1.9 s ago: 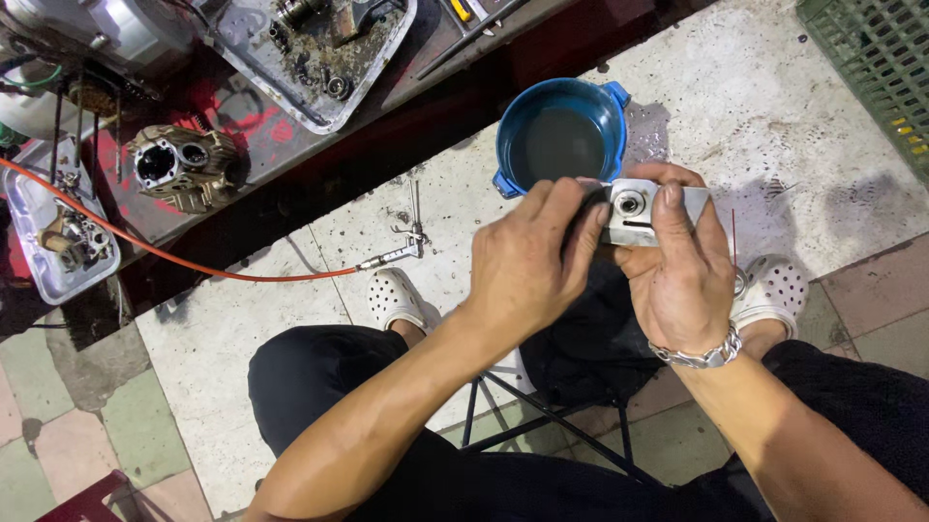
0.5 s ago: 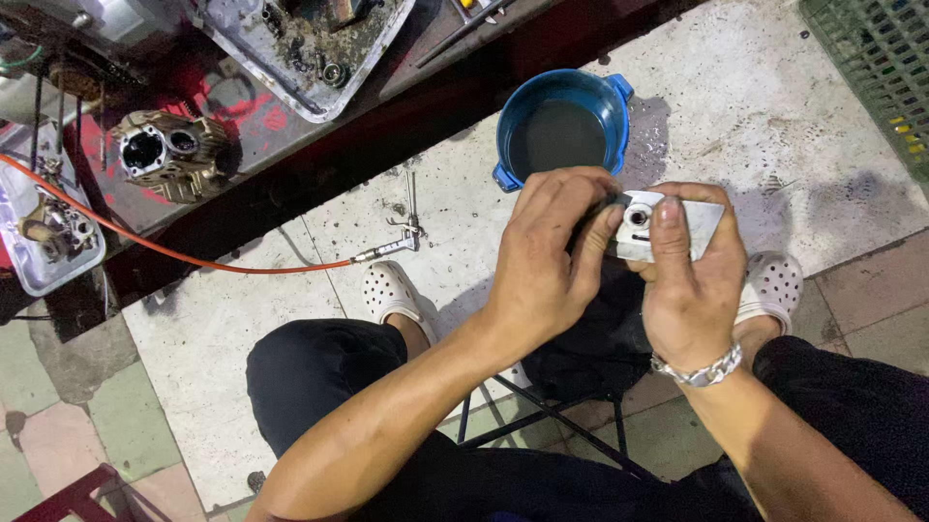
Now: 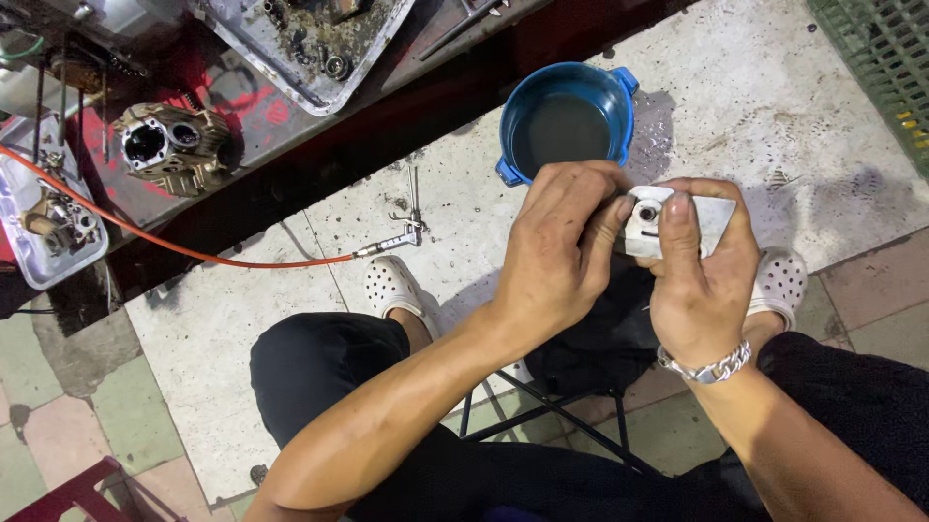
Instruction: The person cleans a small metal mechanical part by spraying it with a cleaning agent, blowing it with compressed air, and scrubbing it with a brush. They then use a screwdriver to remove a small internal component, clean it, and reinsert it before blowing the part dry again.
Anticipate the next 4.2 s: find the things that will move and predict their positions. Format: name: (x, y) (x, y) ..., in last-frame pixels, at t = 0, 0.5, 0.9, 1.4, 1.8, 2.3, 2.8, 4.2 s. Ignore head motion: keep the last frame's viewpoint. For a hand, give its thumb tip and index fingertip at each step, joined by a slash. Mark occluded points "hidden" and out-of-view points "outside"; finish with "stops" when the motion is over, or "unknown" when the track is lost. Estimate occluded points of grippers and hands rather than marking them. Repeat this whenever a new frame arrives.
small silver metal plate part: (665, 223) (651, 227) (651, 237) (672, 226) (672, 226) (659, 234) (677, 209) (640, 201)
dark gray sandpaper piece: (598, 220) (596, 208) (606, 210) (612, 222) (602, 227) (588, 201) (587, 201) (608, 199)
left hand: (626, 202)/(614, 204) (618, 197)/(610, 192) (624, 204)/(614, 196) (633, 220)/(623, 215) (629, 227)/(601, 232) (620, 184)/(603, 187) (609, 191)/(584, 191) (592, 211)/(600, 181)
right hand: (676, 203)/(669, 192) (655, 210)/(657, 207) (661, 218)/(657, 209) (691, 208)/(683, 200) (703, 209)/(686, 198) (679, 210)/(670, 196) (722, 196)/(697, 178) (669, 215)/(659, 151)

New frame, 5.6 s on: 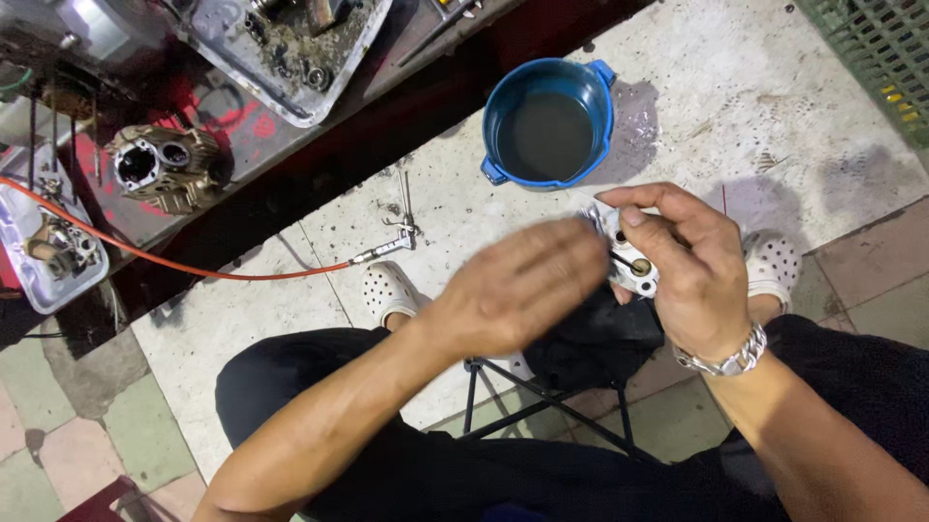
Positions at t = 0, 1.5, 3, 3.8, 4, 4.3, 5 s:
small silver metal plate part: (624, 246) (622, 256) (627, 226) (623, 213) (620, 213) (614, 208) (608, 212)
dark gray sandpaper piece: (592, 229) (588, 240) (591, 223) (599, 221) (591, 226) (618, 259) (610, 314)
left hand: (580, 278)/(599, 256) (569, 290)/(595, 259) (575, 288)/(593, 260) (573, 269)/(594, 242) (558, 258)/(571, 233) (604, 318)/(627, 283) (589, 325)/(600, 304)
right hand: (629, 213)/(603, 206) (653, 227)/(612, 224) (677, 212)/(649, 196) (672, 205)/(631, 171) (670, 205)/(630, 167) (664, 208)/(616, 154) (662, 205)/(601, 145)

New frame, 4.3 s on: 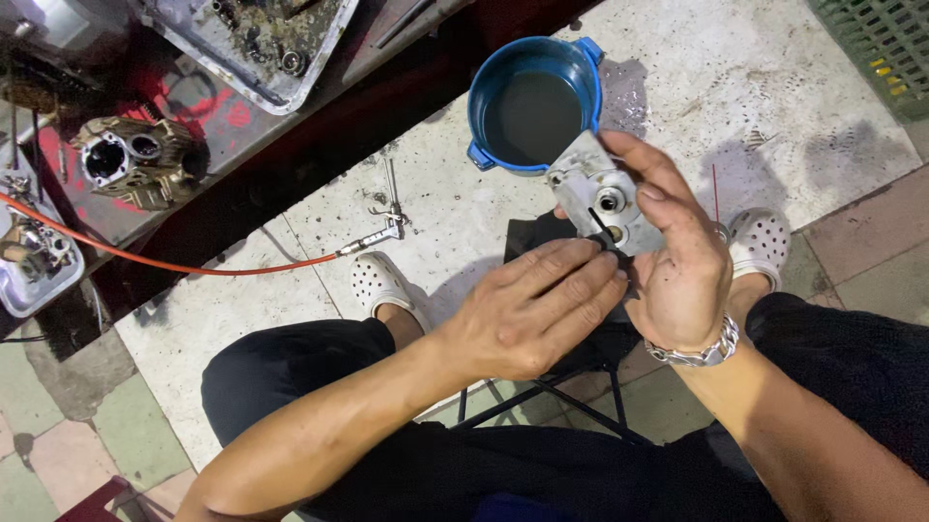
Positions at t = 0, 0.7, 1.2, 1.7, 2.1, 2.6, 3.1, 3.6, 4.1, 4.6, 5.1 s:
small silver metal plate part: (604, 196) (598, 200) (634, 168) (616, 174) (630, 160) (681, 157) (585, 314) stops
dark gray sandpaper piece: (608, 249) (601, 306) (470, 88) outside outside outside hidden hidden hidden hidden hidden
yellow-handled screwdriver: hidden hidden outside outside outside (467, 108) (545, 264) (579, 298) (581, 301) (577, 302) (573, 303)
black cloth rag: (578, 312) (578, 312) (578, 312) (578, 312) (578, 312) (578, 312) (578, 312) (618, 222) (611, 222) (584, 223) (577, 238)
left hand: (595, 309)/(618, 272) (581, 317)/(591, 296) (470, 106)/(467, 93) outside outside outside (521, 317)/(510, 302) (533, 296)/(526, 271) (547, 292)/(545, 280) (562, 278)/(536, 279) (561, 283)/(547, 289)
right hand: (654, 194)/(605, 139) (653, 191)/(589, 130) (679, 146)/(635, 124) (663, 150)/(619, 133) (676, 134)/(633, 120) (728, 135)/(687, 115) (590, 308)/(590, 297) (598, 317)/(598, 323) (583, 313)/(578, 318) (568, 319)/(564, 321) (587, 330)/(581, 319)

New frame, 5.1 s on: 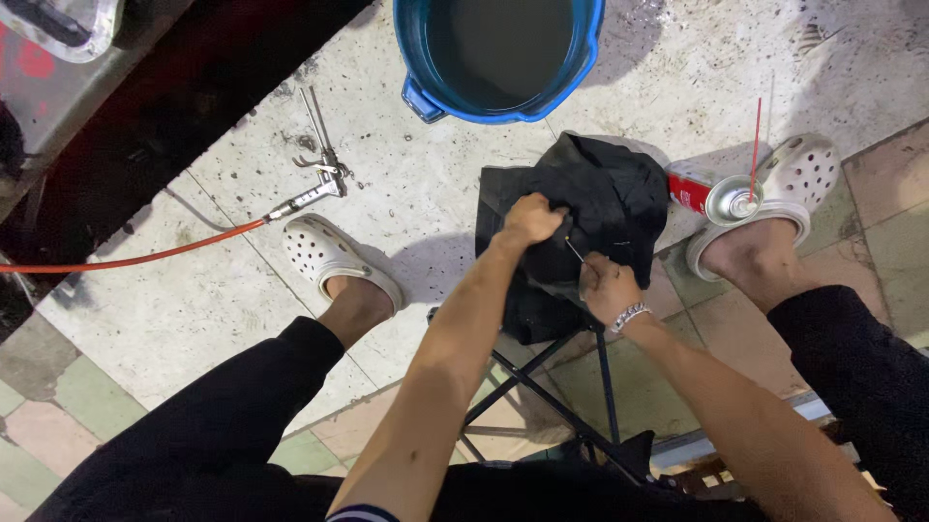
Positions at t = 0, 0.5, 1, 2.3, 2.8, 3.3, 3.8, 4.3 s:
yellow-handled screwdriver: (575, 251) (568, 280) (561, 236) (582, 240) (582, 210) (594, 237) (699, 254) (591, 244)
black cloth rag: (572, 232) (574, 241) (576, 233) (577, 231) (576, 242) (577, 258) (572, 246) (573, 247)
left hand: (564, 212)/(548, 216) (536, 211)/(548, 208) (576, 233)/(554, 232) (537, 214)/(555, 221) (551, 235)/(561, 229) (555, 252)/(562, 242) (542, 225)/(546, 223) (523, 227)/(514, 234)
right hand: (592, 277)/(586, 262) (570, 289)/(565, 298) (575, 275)/(574, 277) (588, 270)/(580, 282) (596, 232)/(593, 198) (598, 249)/(606, 233) (703, 273)/(727, 282) (569, 299)/(565, 289)

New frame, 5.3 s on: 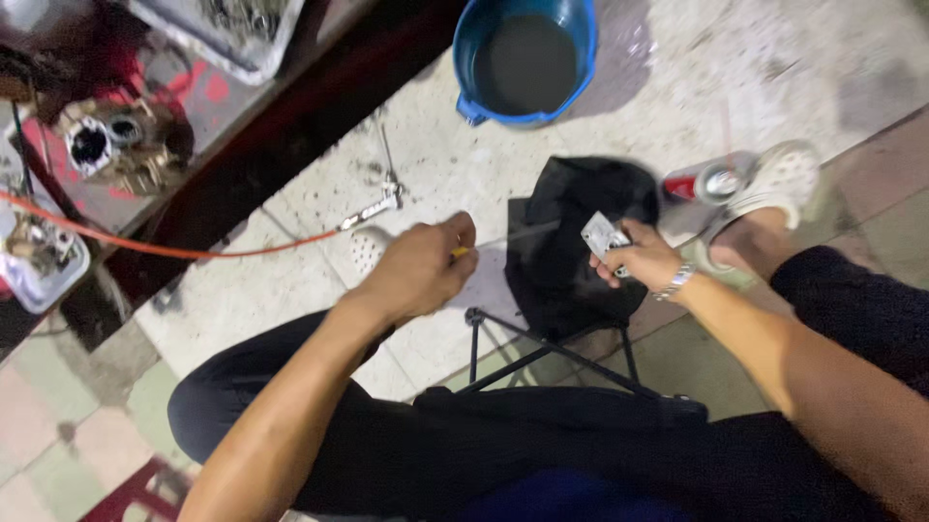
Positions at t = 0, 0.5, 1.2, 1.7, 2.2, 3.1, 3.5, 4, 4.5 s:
small silver metal plate part: (607, 242) (689, 243) (657, 224) (639, 259) (663, 237) (659, 249) (682, 236) (656, 240) (596, 274)
yellow-handled screwdriver: (496, 241) (543, 300) (532, 278) (532, 317) (559, 317) (549, 332) (556, 328) (545, 325) (522, 326)
left hand: (476, 257)/(468, 250) (459, 345)/(495, 311) (451, 330)/(482, 290) (446, 357)/(486, 326) (476, 363)/(521, 323) (470, 386)/(516, 344) (478, 379)/(522, 339) (468, 371)/(507, 342) (451, 368)/(498, 330)
right hand: (607, 263)/(601, 241) (743, 166)/(639, 145) (698, 157)/(602, 181) (660, 199)/(579, 214) (735, 191)/(653, 144) (741, 209)/(676, 170) (764, 196)/(706, 152) (735, 203)/(673, 163) (614, 231)/(558, 234)

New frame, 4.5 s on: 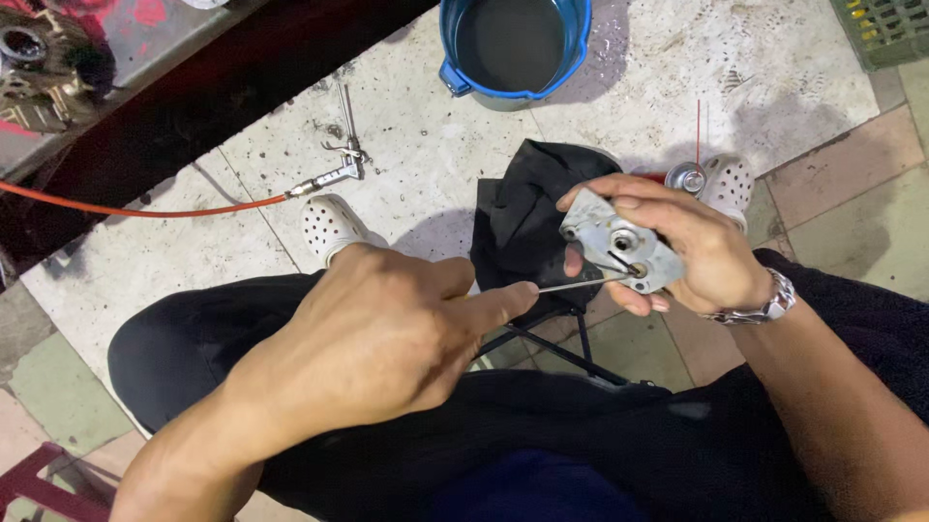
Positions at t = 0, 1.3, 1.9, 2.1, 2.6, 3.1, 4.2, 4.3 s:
small silver metal plate part: (621, 242) (714, 183) (717, 171) (715, 170) (710, 166) (715, 165) (716, 183) (707, 185)
yellow-handled screwdriver: (552, 289) (586, 262) (589, 236) (591, 235) (591, 225) (579, 215) (597, 236) (604, 236)
left hand: (469, 332)/(525, 292) (513, 305)/(555, 272) (520, 280)/(548, 244) (522, 277)/(553, 237) (524, 270)/(552, 231) (513, 260)/(544, 220) (498, 299)/(567, 248) (501, 299)/(575, 246)
right hand: (630, 204)/(568, 205) (778, 147)/(723, 127) (803, 132)/(719, 95) (805, 123)/(706, 105) (812, 119)/(696, 120) (820, 126)/(708, 126) (772, 114)/(669, 147) (763, 117)/(660, 149)

